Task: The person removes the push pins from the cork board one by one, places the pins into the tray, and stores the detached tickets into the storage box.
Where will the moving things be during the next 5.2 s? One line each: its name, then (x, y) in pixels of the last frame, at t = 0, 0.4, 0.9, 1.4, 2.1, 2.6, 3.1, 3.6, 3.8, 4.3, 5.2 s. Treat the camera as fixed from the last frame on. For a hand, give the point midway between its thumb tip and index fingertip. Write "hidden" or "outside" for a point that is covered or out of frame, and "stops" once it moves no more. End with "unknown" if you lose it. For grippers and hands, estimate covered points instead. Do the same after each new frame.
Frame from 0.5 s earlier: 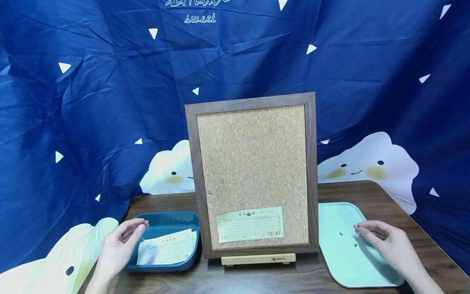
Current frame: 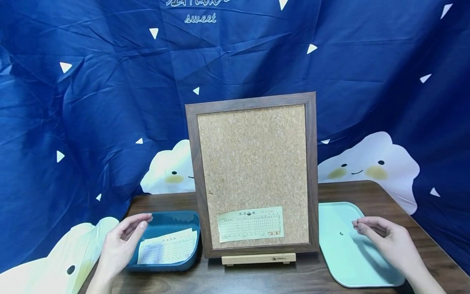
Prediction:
left hand: (154, 217) (161, 217) (169, 215) (176, 214) (184, 214) (188, 215) (191, 214) (199, 214) (201, 214) (206, 214) (216, 216)
right hand: (361, 222) (361, 219) (357, 216) (352, 214) (345, 212) (341, 212) (336, 211) (332, 210) (328, 210) (320, 211) (300, 213)

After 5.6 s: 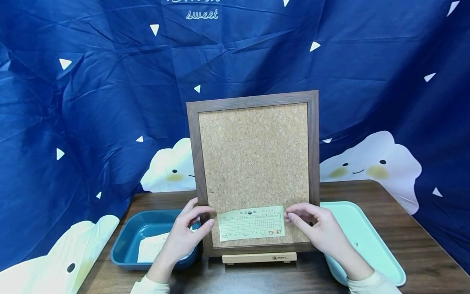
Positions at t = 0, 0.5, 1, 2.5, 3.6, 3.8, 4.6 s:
left hand: (220, 216) (223, 217) (226, 219) (232, 223) stops
right hand: (294, 214) (286, 214) (281, 215) (259, 217) stops

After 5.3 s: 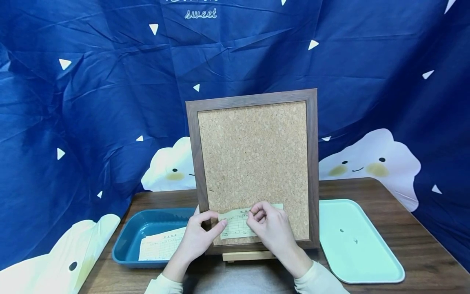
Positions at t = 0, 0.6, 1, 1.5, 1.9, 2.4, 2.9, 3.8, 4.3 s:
pale green paper ticket: (250, 222) (250, 222) (251, 222) (251, 222) (249, 223) (246, 223) (244, 223) (236, 220) (233, 221)
small metal push pin: (249, 212) (252, 212) (256, 213) (259, 213) (261, 214) (264, 214) (267, 215) (272, 215) (278, 215)
left hand: (231, 220) (231, 220) (231, 221) (231, 220) (230, 221) (226, 220) (224, 220) (216, 218) (213, 220)
right hand: (257, 215) (258, 217) (262, 217) (265, 217) (267, 217) (270, 218) (273, 219) (279, 218) (283, 218)

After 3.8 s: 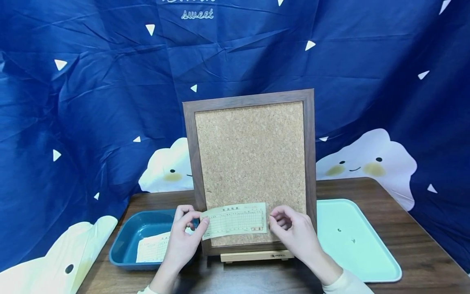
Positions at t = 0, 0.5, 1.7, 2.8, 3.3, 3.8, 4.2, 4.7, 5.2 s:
pale green paper ticket: (234, 220) (231, 222) (221, 226) (205, 226) (195, 228) (187, 231) (182, 231) (176, 231) (168, 232)
small metal push pin: (270, 216) (275, 215) (282, 215) (300, 216) (309, 215) (319, 215) (326, 214) (334, 214) (341, 214)
left hand: (214, 219) (210, 221) (199, 218) (181, 218) (171, 220) (164, 223) (158, 224) (151, 225) (144, 225)
right hand: (277, 218) (281, 218) (288, 217) (306, 217) (314, 216) (326, 217) (334, 216) (343, 216) (348, 216)

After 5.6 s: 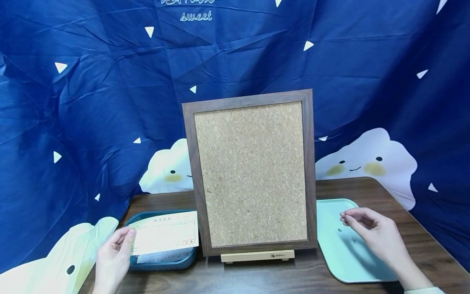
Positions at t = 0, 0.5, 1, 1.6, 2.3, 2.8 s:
pale green paper ticket: (164, 232) (157, 233) (154, 235) (154, 238) (158, 240) (160, 242)
small metal push pin: (343, 215) (345, 216) (346, 219) (345, 223) (346, 225) (348, 228)
left hand: (140, 227) (130, 230) (129, 231) (131, 232) (136, 234) (141, 233)
right hand: (350, 216) (353, 218) (353, 220) (352, 224) (353, 227) (354, 229)

